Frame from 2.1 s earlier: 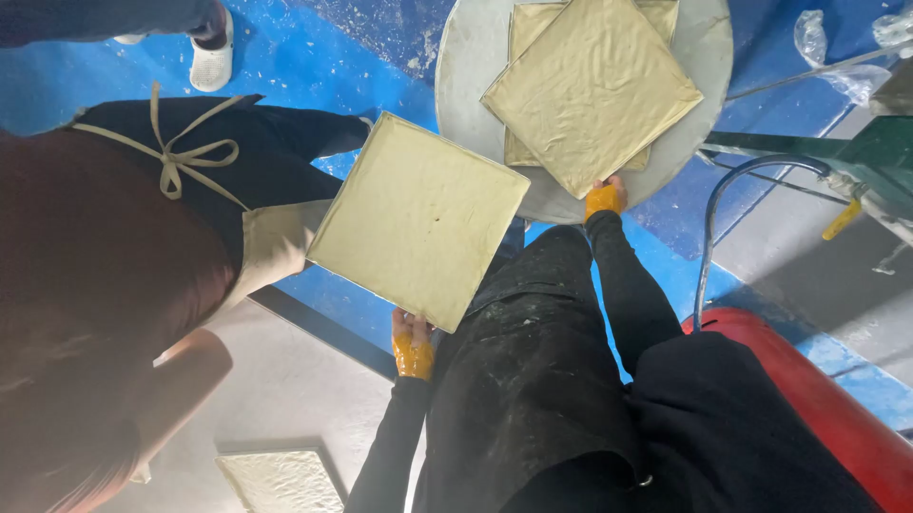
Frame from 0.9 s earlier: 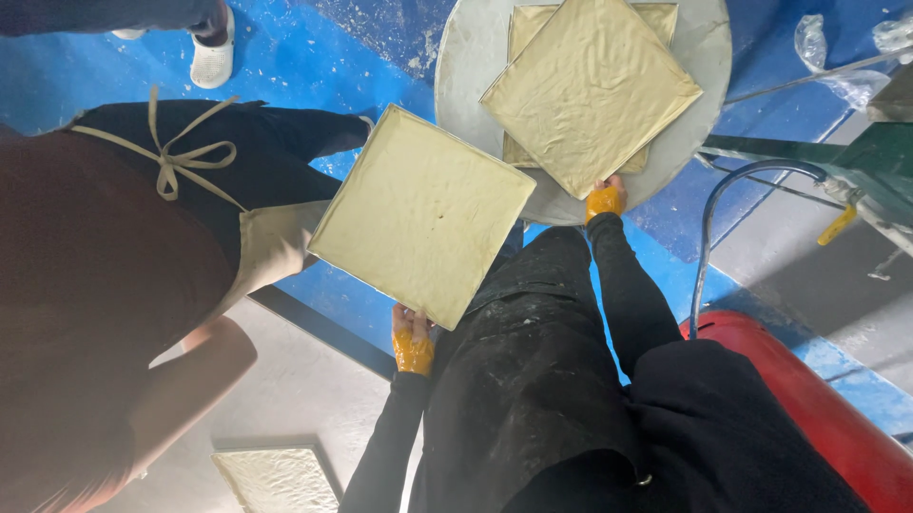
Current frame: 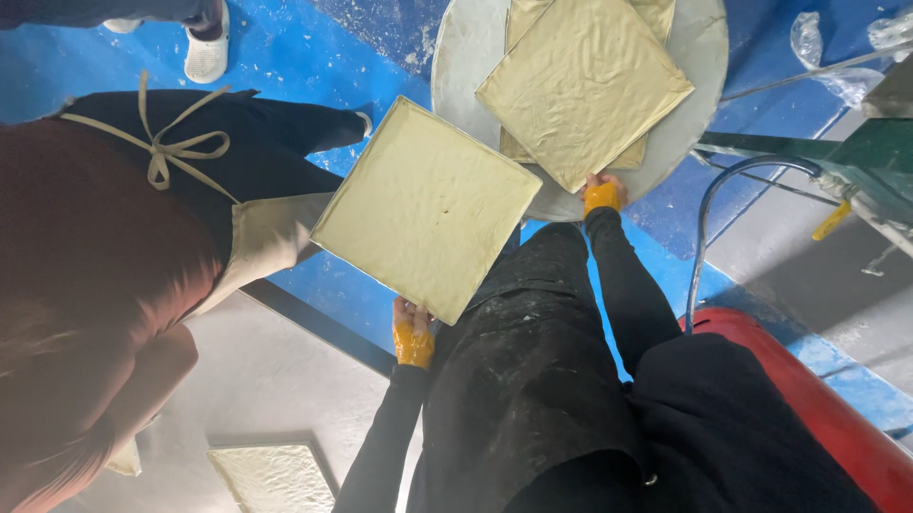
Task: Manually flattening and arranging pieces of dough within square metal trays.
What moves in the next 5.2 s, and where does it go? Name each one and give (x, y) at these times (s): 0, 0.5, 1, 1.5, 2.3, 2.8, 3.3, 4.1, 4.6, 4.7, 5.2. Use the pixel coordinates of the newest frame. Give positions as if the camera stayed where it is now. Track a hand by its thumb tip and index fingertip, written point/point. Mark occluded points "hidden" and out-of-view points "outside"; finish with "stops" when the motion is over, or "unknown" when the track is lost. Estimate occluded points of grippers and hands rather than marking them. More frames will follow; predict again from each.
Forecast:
square metal tray of dough: (427, 209) (494, 145) (582, 92) (584, 76) (584, 73) (581, 72) (588, 65) stops
left hand: (421, 305)/(417, 292) (444, 229)/(441, 220) (487, 139)/(491, 127) (494, 125)/(497, 118) (498, 146)/(496, 140) (495, 147)/(493, 140) (479, 161)/(478, 152) (438, 408)/(431, 403) outside outside (350, 501)/(347, 504)
right hand: (590, 172)/(593, 178) (620, 172)/(610, 157) (645, 159)/(640, 159) (649, 138)/(651, 137) (648, 150)/(651, 144) (645, 147)/(647, 143) (654, 164)/(653, 164) (628, 219)/(632, 211) (543, 278)/(542, 268) (544, 285)/(542, 274) (569, 263)/(567, 250)

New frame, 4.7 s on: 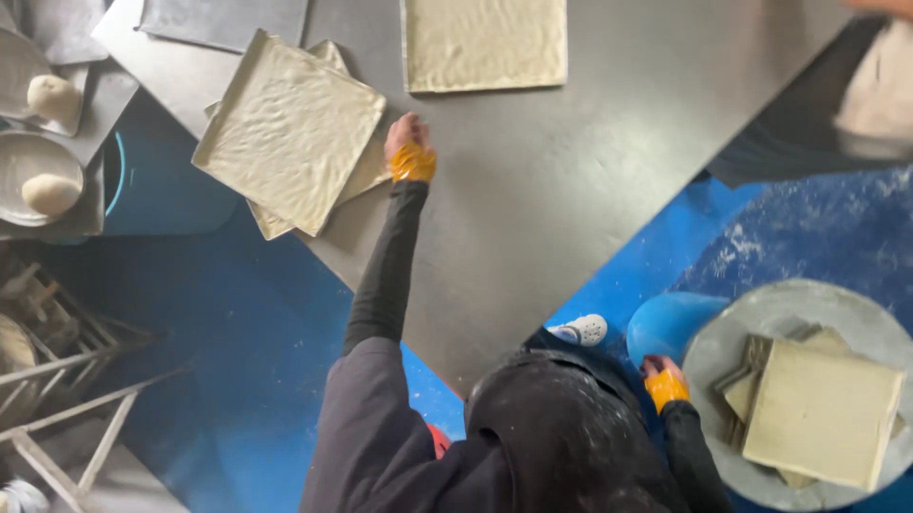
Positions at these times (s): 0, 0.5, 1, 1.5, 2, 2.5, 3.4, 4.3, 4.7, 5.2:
square metal tray of dough: (485, 29) (491, 19) (523, 142) (607, 278) (788, 402) (819, 427) (810, 421) stops
left hand: (421, 123)/(416, 116) (416, 89)/(412, 85) (450, 229)/(451, 218) (497, 283)/(505, 273) (732, 321)/(735, 320) (809, 333)/(814, 331) (805, 329)/(813, 331) (788, 323)/(790, 321) stops
right hand: (645, 359)/(646, 354) (664, 384)/(667, 380) (656, 247)/(653, 241) (665, 324)/(655, 319) (756, 462)/(750, 452) (761, 468)/(751, 466) (748, 455)/(739, 454) (805, 509)/(800, 505) (809, 509)/(802, 505) (812, 507)/(804, 503)

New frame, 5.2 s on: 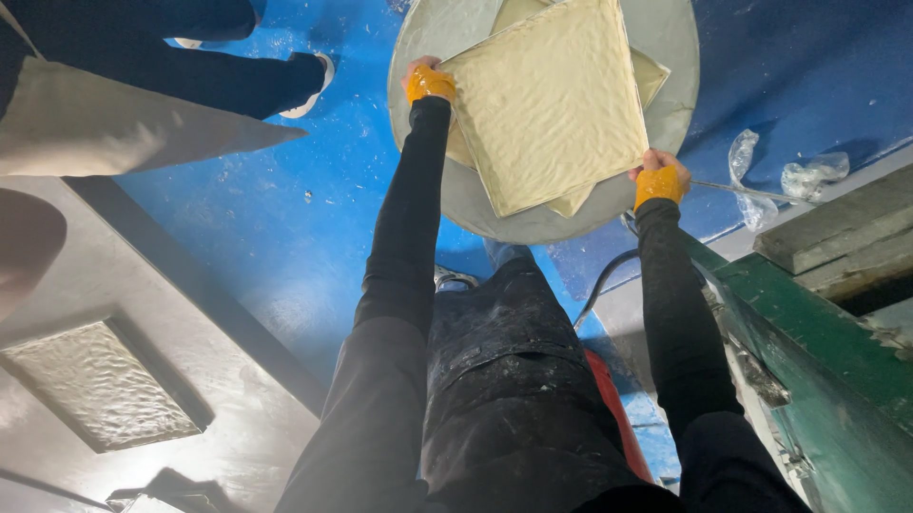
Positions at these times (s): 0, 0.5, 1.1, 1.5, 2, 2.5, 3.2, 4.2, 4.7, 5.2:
square metal tray of dough: (548, 107) (547, 104) (556, 86) stops
square metal tray of dough: (151, 507) (151, 507) (151, 507) (151, 507) (151, 507) (151, 507) outside (273, 492) (322, 431) (459, 299)
left hand: (437, 63)/(437, 60) (439, 63)/(438, 60) (395, 135)/(387, 121) (367, 304)/(365, 295) (281, 444)/(278, 432) outside/(239, 509) outside/(257, 503) outside (314, 469)/(316, 450) (365, 322)/(371, 306)
right hand: (648, 151)/(645, 153) (649, 150)/(644, 152) (631, 227)/(638, 221) (559, 300)/(564, 290) (525, 339)/(530, 329) (502, 324)/(505, 315) (445, 354)/(447, 343) (312, 424)/(318, 407) (419, 379)/(419, 378) (545, 302)/(537, 299)

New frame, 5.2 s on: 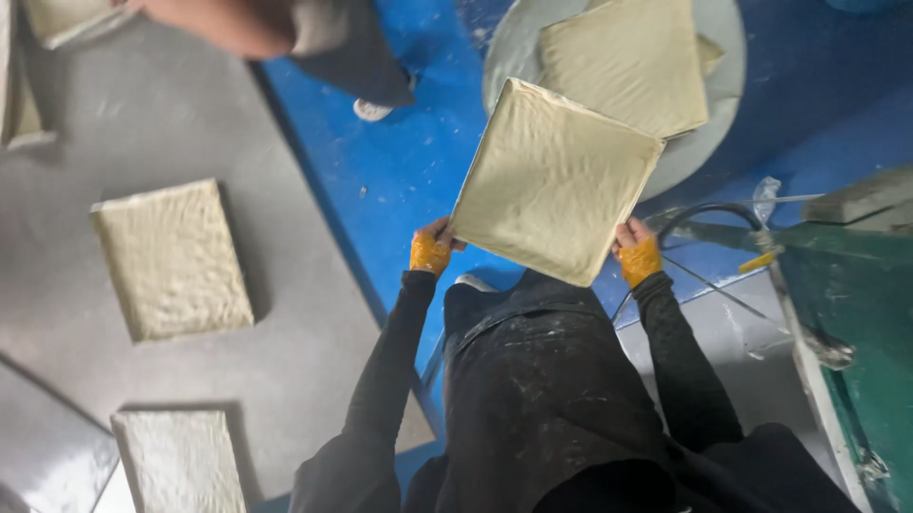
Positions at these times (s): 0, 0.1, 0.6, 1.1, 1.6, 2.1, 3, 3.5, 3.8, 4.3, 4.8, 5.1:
square metal tray of dough: (556, 182) (580, 161) (645, 82) (645, 58) (643, 64) (636, 67) (629, 81) (655, 57) stops
square metal tray of dough: (178, 466) (178, 466) (178, 466) (178, 466) (178, 466) (178, 466) (178, 466) (178, 466) (178, 466) (178, 466) (208, 456) (222, 455)
left hand: (451, 226)/(457, 217) (469, 196)/(473, 189) (528, 86)/(528, 79) (529, 95)/(528, 88) (528, 96)/(528, 92) (525, 100)/(524, 97) (519, 117)/(514, 111) (499, 151)/(491, 143) (409, 246)/(407, 237) (295, 440)/(296, 435) (263, 512)/(264, 503) (285, 506)/(282, 498)
right hand: (618, 222)/(609, 223) (634, 210)/(626, 212) (669, 152)/(665, 155) (688, 112)/(683, 111) (686, 114)/(683, 115) (680, 117)/(684, 120) (682, 120)/(683, 124) (687, 194)/(688, 195) (656, 248)/(658, 247) (598, 285)/(602, 282) (556, 263)/(558, 257) (541, 268)/(544, 261)

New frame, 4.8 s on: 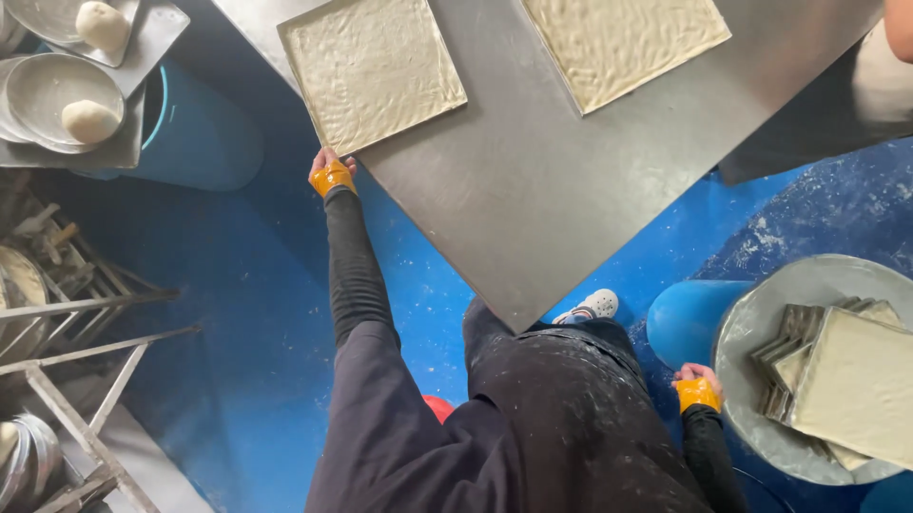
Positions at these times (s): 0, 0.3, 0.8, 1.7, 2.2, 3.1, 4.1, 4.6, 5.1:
square metal tray of dough: (372, 66) (381, 82) (472, 211) (803, 312) (885, 383) (859, 370) (864, 376) (859, 371) (896, 382)
left hand: (324, 145)/(325, 143) (338, 167)/(339, 161) (388, 263)/(390, 256) (718, 246)/(724, 242) (869, 285)/(872, 286) (838, 276)/(839, 278) (842, 280)/(842, 280) (839, 275)/(839, 276) (870, 281)/(890, 269)
right hand: (683, 364)/(684, 363) (678, 352)/(680, 352) (615, 275)/(605, 272) (782, 384)/(769, 376) (817, 426)/(810, 424) (814, 404)/(807, 405) (821, 412)/(814, 415) (814, 407)/(809, 411) (814, 445)/(807, 445)

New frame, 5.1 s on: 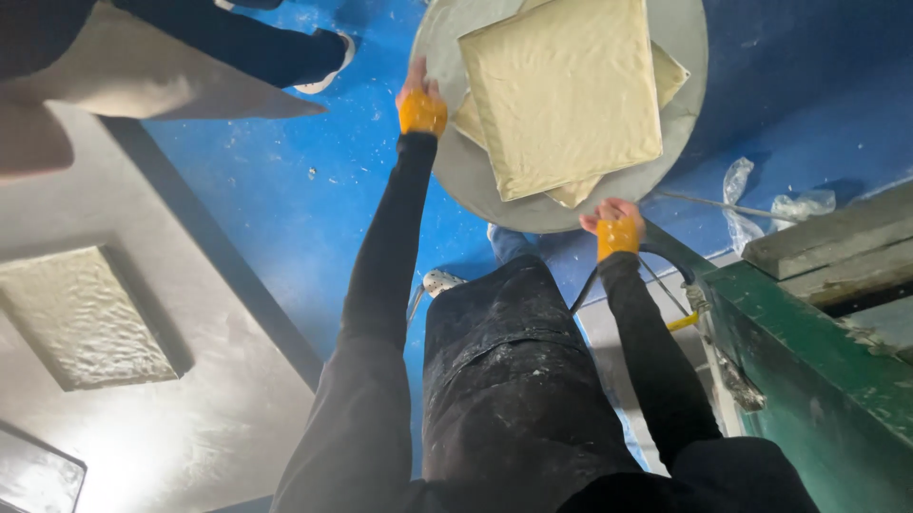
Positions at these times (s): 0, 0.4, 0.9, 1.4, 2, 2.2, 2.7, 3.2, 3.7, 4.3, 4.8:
square metal tray of dough: (84, 318) (84, 318) (84, 318) (104, 330) (218, 390) (268, 426) (304, 406) (474, 236) (576, 89) (588, 69) (587, 71)
left hand: (431, 82)/(421, 56) (327, 281)/(322, 268) (174, 377)/(187, 375) (171, 354)/(178, 358) (269, 438)/(267, 444) (310, 474)/(307, 477) (320, 464)/(313, 455) (376, 265)/(376, 255) (449, 112)/(454, 92) (460, 103)/(464, 87) (463, 99)/(464, 91)
right hand: (605, 202)/(608, 199) (598, 261)/(606, 254) (545, 331)/(549, 324) (568, 349)/(572, 342) (375, 347)/(381, 336) (327, 385)/(337, 367) (386, 368)/(392, 358) (539, 282)/(538, 280) (603, 175)/(603, 179) (614, 159)/(617, 161) (611, 164)/(620, 167)

